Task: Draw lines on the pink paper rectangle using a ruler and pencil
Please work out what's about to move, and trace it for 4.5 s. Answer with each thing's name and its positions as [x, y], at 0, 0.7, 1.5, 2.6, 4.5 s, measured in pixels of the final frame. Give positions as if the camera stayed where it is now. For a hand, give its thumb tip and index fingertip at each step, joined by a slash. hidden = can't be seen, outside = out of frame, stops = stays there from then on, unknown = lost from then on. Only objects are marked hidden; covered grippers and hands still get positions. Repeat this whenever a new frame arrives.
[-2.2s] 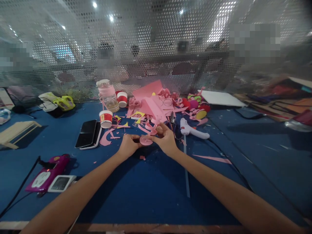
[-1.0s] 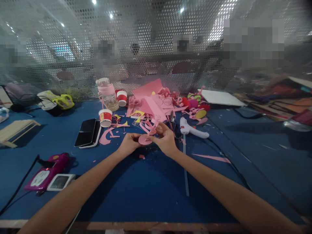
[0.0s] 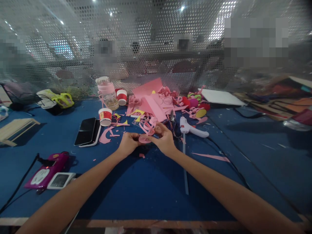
round pink paper craft piece: [145, 138] [144, 138] [145, 138] [153, 133] hidden
left hand: [148, 143]/[145, 140] [150, 146]/[145, 135] [147, 148]/[146, 134] [149, 146]/[147, 135] [152, 138]/[149, 142]
right hand: [144, 137]/[150, 128] [144, 136]/[150, 124] [145, 135]/[152, 124] [152, 127]/[159, 118] [137, 89]/[139, 87]

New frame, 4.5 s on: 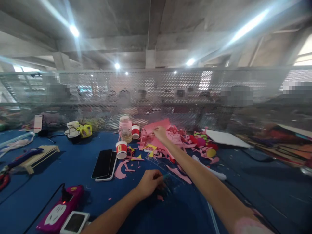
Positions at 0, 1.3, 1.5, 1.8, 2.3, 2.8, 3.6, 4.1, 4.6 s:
pink paper rectangle: hidden [171, 138] [170, 139] [159, 138] [149, 157] [153, 166] [144, 150] [164, 174] [167, 186]
left hand: [168, 177]/[164, 182] [166, 174]/[164, 183] [164, 173]/[162, 179] [147, 156]/[148, 155] [148, 157]/[142, 155] [148, 159]/[149, 156] [145, 162]/[138, 148] [160, 186]/[162, 163] [165, 199]/[165, 171]
right hand: [151, 128]/[152, 126] [170, 146]/[172, 144] [169, 145]/[171, 141] [163, 156]/[158, 142] [154, 157]/[152, 153] [157, 148]/[161, 150] [167, 172]/[166, 164] [171, 172]/[170, 165] [188, 166]/[190, 166]

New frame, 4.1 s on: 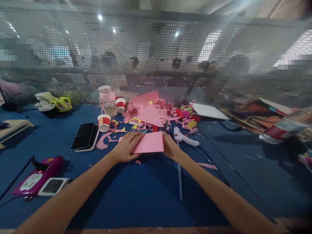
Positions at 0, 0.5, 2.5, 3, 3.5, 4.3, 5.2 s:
pink paper rectangle: [144, 142] [146, 152] [143, 156] stops
clear plastic ruler: hidden hidden hidden hidden hidden [155, 134] [154, 147]
pink patterned pencil: hidden hidden hidden hidden hidden [189, 162] [174, 162]
left hand: [140, 152]/[144, 133] [144, 162]/[147, 140] [135, 125]/[137, 123] [139, 114]/[139, 112] [138, 116]/[137, 115] unknown
right hand: [153, 140]/[153, 135] [170, 135]/[172, 135] unknown

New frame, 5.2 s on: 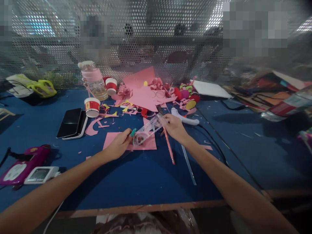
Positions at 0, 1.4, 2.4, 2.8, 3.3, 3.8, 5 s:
pink paper rectangle: [131, 141] [131, 139] [126, 133] [129, 130] [126, 108] [126, 107] [121, 103]
clear plastic ruler: [148, 130] [140, 139] [134, 127] [131, 121] [122, 102] [122, 102] [121, 98]
pink patterned pencil: [169, 144] [176, 150] [175, 148] [171, 155] [159, 145] hidden hidden
left hand: [132, 133]/[130, 138] [144, 153]/[137, 126] [130, 146]/[140, 131] [119, 136]/[132, 124] [110, 120]/[121, 106] [111, 120]/[120, 106] [110, 116]/[119, 102]
right hand: [160, 118]/[159, 122] [152, 148]/[150, 131] [150, 129]/[151, 122] [147, 124]/[160, 139] [150, 114]/[142, 117] unknown

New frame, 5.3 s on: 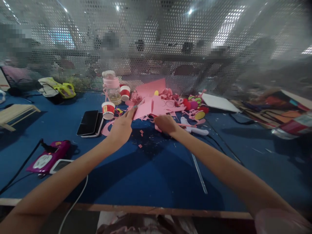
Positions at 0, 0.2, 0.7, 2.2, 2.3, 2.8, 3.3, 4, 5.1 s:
pink paper rectangle: [142, 109] [142, 108] [142, 109] [153, 144] [152, 152] [147, 155] [145, 156] [143, 154] [142, 155]
clear plastic ruler: [137, 104] [137, 104] [137, 104] [141, 136] [139, 144] [134, 144] [142, 138] [142, 132] [149, 157]
pink patterned pencil: hidden hidden hidden [183, 129] [185, 129] [172, 134] [161, 143] [160, 141] [165, 141]
left hand: [127, 119]/[136, 108] [126, 120]/[135, 107] [126, 119]/[135, 107] [142, 143]/[153, 133] [145, 151]/[155, 142] [151, 162]/[147, 143] [135, 148]/[144, 133] [135, 131]/[144, 131] [147, 171]/[154, 150]
right hand: [147, 128]/[153, 130] [142, 144]/[150, 141] [143, 142]/[146, 135] [177, 109]/[174, 120] [182, 112]/[180, 124] [160, 141]/[169, 141] [161, 161]/[166, 147] [161, 157]/[167, 146] [161, 153]/[169, 146]

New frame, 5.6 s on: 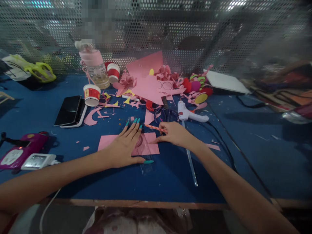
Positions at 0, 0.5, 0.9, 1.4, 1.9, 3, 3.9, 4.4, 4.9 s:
pink patterned pencil: [156, 129] [157, 129] [171, 120] [181, 118] [183, 112] hidden [176, 116] stops
right hand: [151, 140]/[162, 134] [154, 132]/[161, 133] [166, 110]/[162, 117] [179, 102]/[156, 110] [188, 99]/[163, 108] unknown

